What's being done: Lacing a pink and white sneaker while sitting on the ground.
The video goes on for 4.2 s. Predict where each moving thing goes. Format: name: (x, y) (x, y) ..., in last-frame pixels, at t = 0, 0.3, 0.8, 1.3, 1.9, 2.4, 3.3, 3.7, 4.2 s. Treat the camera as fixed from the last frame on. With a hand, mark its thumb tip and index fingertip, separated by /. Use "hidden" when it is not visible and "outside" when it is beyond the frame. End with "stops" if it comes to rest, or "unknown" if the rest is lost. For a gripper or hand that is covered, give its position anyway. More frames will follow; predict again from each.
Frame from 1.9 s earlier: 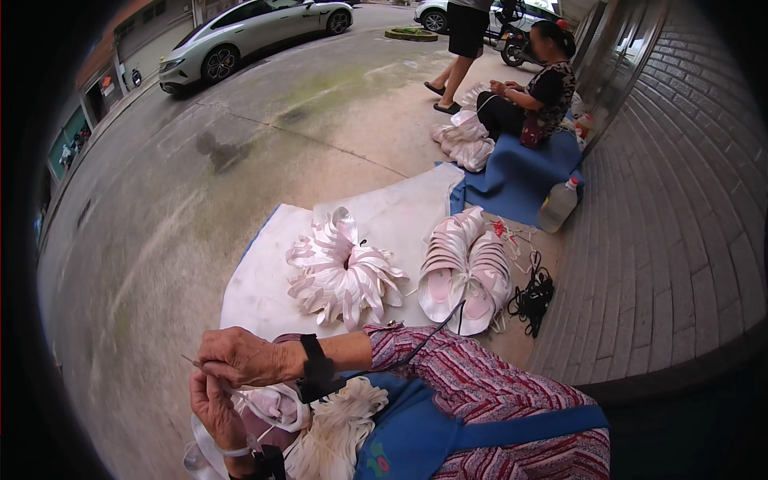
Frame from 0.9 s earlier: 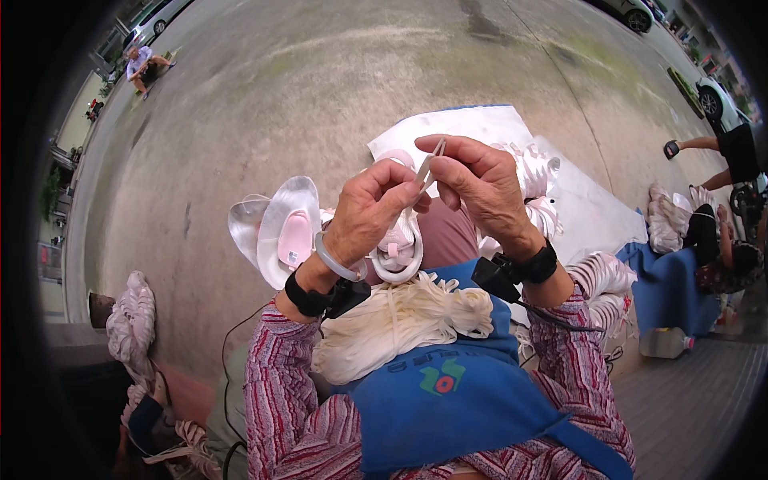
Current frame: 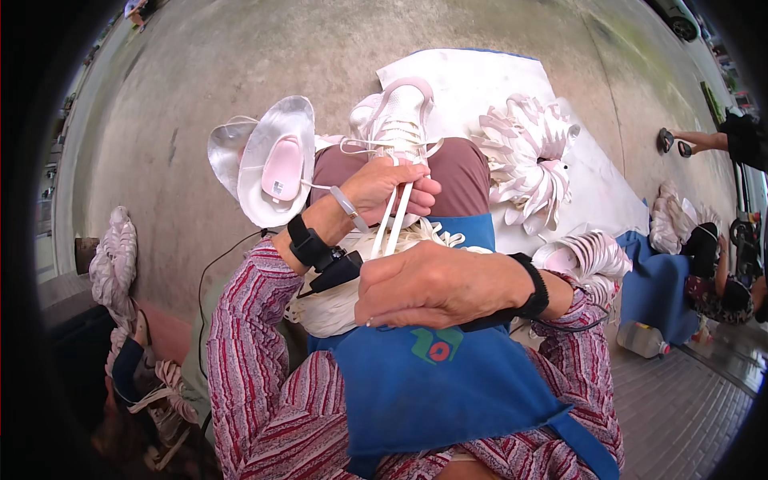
pink and white laced sneaker upper: (400, 130) (400, 130) (400, 149) (400, 152) (400, 149) (403, 144) (396, 141) stops
white flat shoelace: (396, 198) (380, 160) (393, 151) (392, 148) (395, 155) (388, 153) (406, 164) (418, 163) (421, 164)
left hand: (421, 161)/(428, 174) (388, 161)/(398, 178) (374, 158)/(379, 170) (374, 153)/(379, 168) (371, 176)/(375, 196) (358, 177)/(363, 192) (432, 205)/(438, 216) (451, 217)/(450, 222) (461, 223)/(448, 235)
right hand: (386, 327)/(366, 320) (402, 242)/(383, 226) (433, 163)/(433, 152) (431, 136)/(431, 137) (436, 125)/(433, 131) (448, 184)/(445, 195) (419, 181)/(408, 196) (427, 162)/(414, 181) (430, 177)/(422, 179)

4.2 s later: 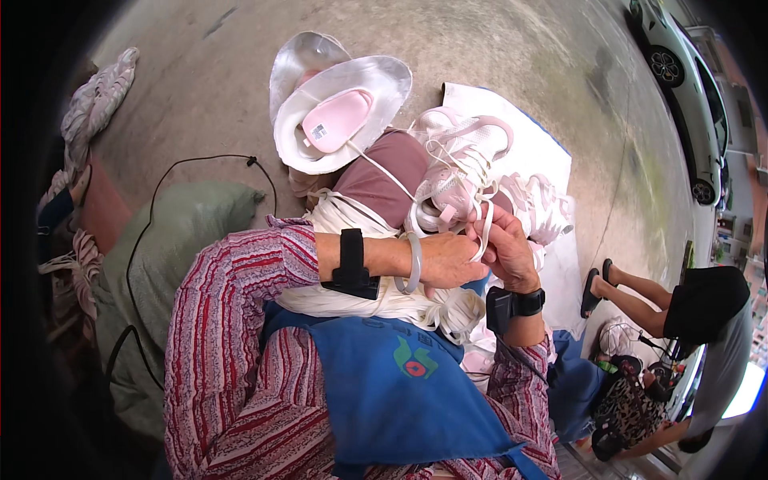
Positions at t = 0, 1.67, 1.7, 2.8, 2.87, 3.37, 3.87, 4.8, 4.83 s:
white flat shoelace: (478, 204) (459, 177) (462, 178) (461, 179) (463, 180) (464, 182) (470, 178) (463, 172) (463, 172)
left hand: (486, 274)/(462, 275) (416, 149)/(413, 168) (411, 143)/(407, 162) (432, 180)/(420, 191) (439, 193)/(428, 200) (460, 212)/(456, 206) (461, 197)/(450, 195) (447, 197)/(448, 194) (448, 196)/(449, 194)
right hand: (480, 219)/(469, 216) (488, 227)/(482, 226) (488, 228)/(481, 228) (483, 246)/(482, 239) (488, 237)/(487, 232) (482, 221)/(485, 218) (489, 208)/(488, 206) (477, 208)/(477, 208) (476, 208)/(476, 208)

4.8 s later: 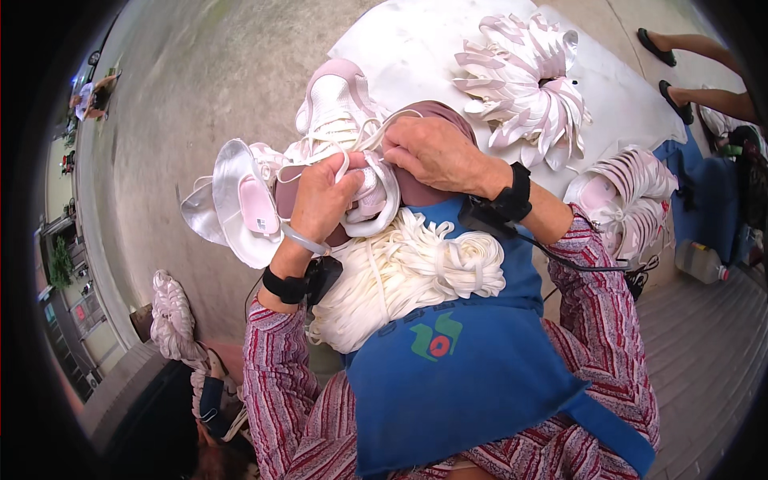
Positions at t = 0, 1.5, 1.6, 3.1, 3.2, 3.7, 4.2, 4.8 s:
white flat shoelace: (348, 144) (340, 140) (336, 144) (350, 153) (344, 145) (352, 155) (328, 146) (318, 145)
left hand: (360, 174)/(368, 165) (314, 167)/(330, 180) (318, 169)/(334, 180) (343, 166)/(327, 161) (343, 160)/(333, 154) (353, 164)/(360, 159) (334, 169)/(335, 162) (330, 161)/(328, 153)
right hand: (390, 157)/(397, 152) (367, 188)/(354, 176) (366, 165)/(349, 145) (365, 171)/(372, 174) (364, 168)/(366, 170) (372, 171)/(377, 178) (347, 172)/(359, 173) (338, 175)/(349, 171)

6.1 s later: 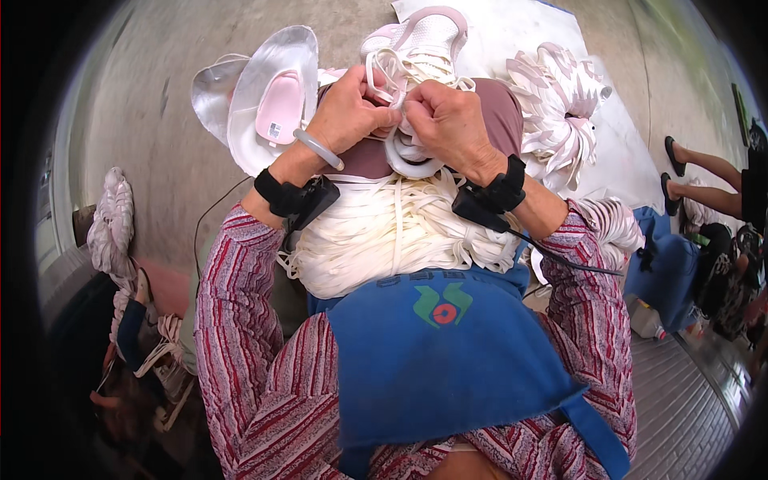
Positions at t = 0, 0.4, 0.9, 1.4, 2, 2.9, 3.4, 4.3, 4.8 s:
pink and white laced sneaker upper: (422, 78) (423, 91) (422, 87) (422, 87) (423, 85) (415, 81) (410, 79) (407, 81) (415, 80)
white flat shoelace: (398, 79) (399, 89) (423, 82) (441, 73) (437, 73) (372, 79) stops
left hand: (397, 115)/(384, 87) (401, 113)/(387, 90) (360, 68)/(353, 70) (396, 85)/(403, 76) (396, 86)/(398, 79) (434, 179)/(431, 154) (425, 178)/(430, 140) (421, 167)/(410, 136) (421, 166)/(409, 138)
right hand: (411, 106)/(413, 107) (457, 99)/(455, 101) (481, 81)/(477, 87) (467, 106)/(467, 106) (451, 114)/(458, 102) (459, 98)/(462, 82) (448, 82)/(460, 72) (460, 79)/(453, 90) (466, 75)/(459, 79)

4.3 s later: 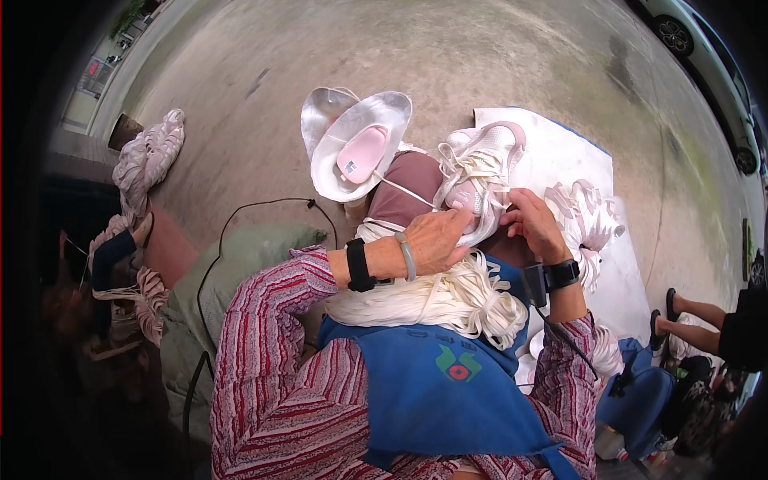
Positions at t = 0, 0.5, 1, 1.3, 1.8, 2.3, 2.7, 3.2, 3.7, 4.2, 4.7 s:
pink and white laced sneaker upper: (482, 180) (488, 182) (493, 182) (488, 191) (413, 143) (355, 134) (344, 121) (327, 213) (332, 166) stops
pink and white unlaced sneaker upper: hidden hidden hidden hidden (476, 199) (480, 186) stops
left hand: (465, 249)/(467, 222) (465, 248)/(463, 224) (472, 240)/(460, 233) (464, 212)/(463, 226) (350, 109)/(363, 125) (336, 101)/(335, 95) (413, 146)/(406, 131) (344, 169)/(331, 175) (336, 82)/(283, 52) (388, 137)/(372, 107) (448, 196)/(446, 178)
right hand: (515, 192)/(505, 199) (519, 190)/(512, 192) (518, 208)/(506, 200) (502, 201)/(496, 208) (481, 217)/(486, 219) (487, 214)/(492, 222) (486, 219)/(491, 225) (488, 218)/(492, 224) (491, 214)/(495, 223) (486, 208)/(490, 217) (481, 194)/(502, 179)

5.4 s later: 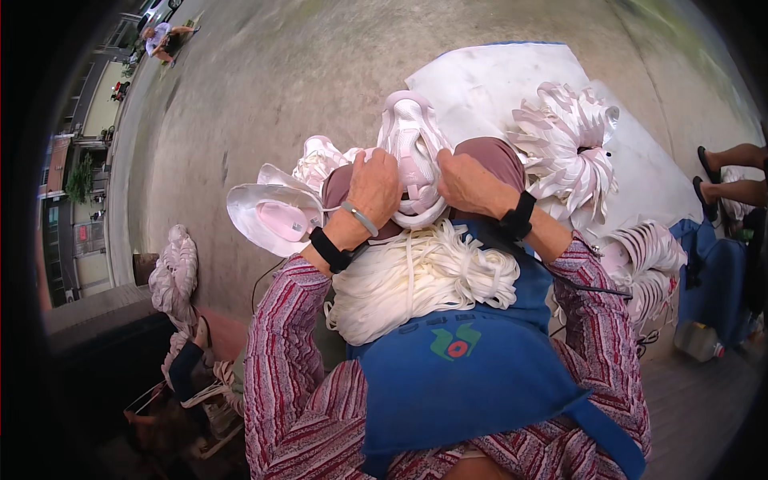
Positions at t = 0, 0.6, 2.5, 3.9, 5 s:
left hand: (394, 178)/(391, 170) (407, 196)/(410, 154) (418, 222)/(401, 174) (408, 215)/(414, 199) (492, 288)/(504, 245)
right hand: (443, 178)/(450, 167) (445, 176)/(451, 165) (441, 178)/(443, 160) (523, 229)/(523, 231) (548, 271)/(544, 262)

